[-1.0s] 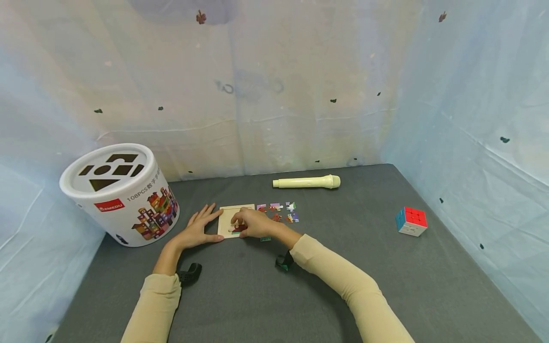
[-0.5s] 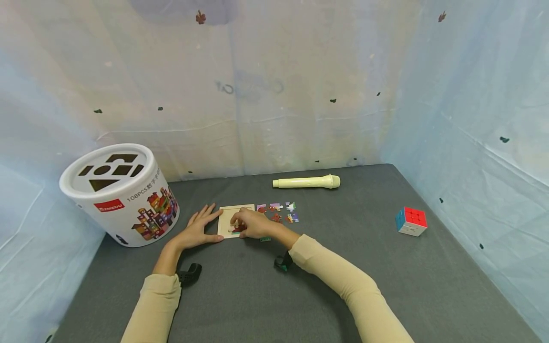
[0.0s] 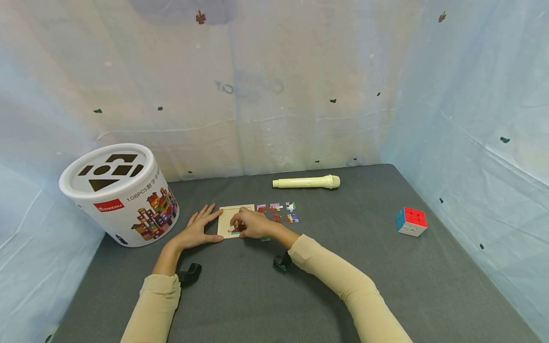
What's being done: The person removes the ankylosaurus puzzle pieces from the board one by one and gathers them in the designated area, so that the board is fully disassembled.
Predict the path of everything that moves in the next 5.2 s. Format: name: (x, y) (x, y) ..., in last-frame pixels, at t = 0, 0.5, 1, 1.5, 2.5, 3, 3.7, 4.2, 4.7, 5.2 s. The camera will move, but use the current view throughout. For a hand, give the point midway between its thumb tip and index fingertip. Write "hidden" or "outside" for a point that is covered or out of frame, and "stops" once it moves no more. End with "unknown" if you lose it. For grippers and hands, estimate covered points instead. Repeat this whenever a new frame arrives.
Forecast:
green and brown puzzle piece: (237, 230) (237, 230) (237, 230) (237, 227) (271, 225) (281, 232) stops
right hand: (230, 232) (230, 229) (232, 225) (232, 222) (265, 220) (275, 229) (273, 235) stops

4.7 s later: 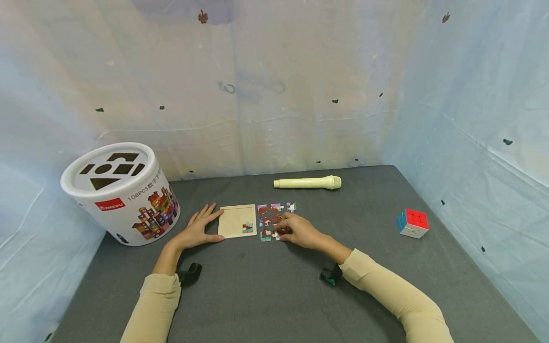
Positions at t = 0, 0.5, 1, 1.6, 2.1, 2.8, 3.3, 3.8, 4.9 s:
teal and brown corner puzzle piece: (248, 228) (248, 228) (248, 228) (248, 228) (248, 228) (248, 229) (248, 228) (248, 228) (279, 218)
right hand: (272, 236) (273, 236) (273, 237) (253, 226) (242, 228) (242, 231) (242, 233) (241, 234) (272, 215)

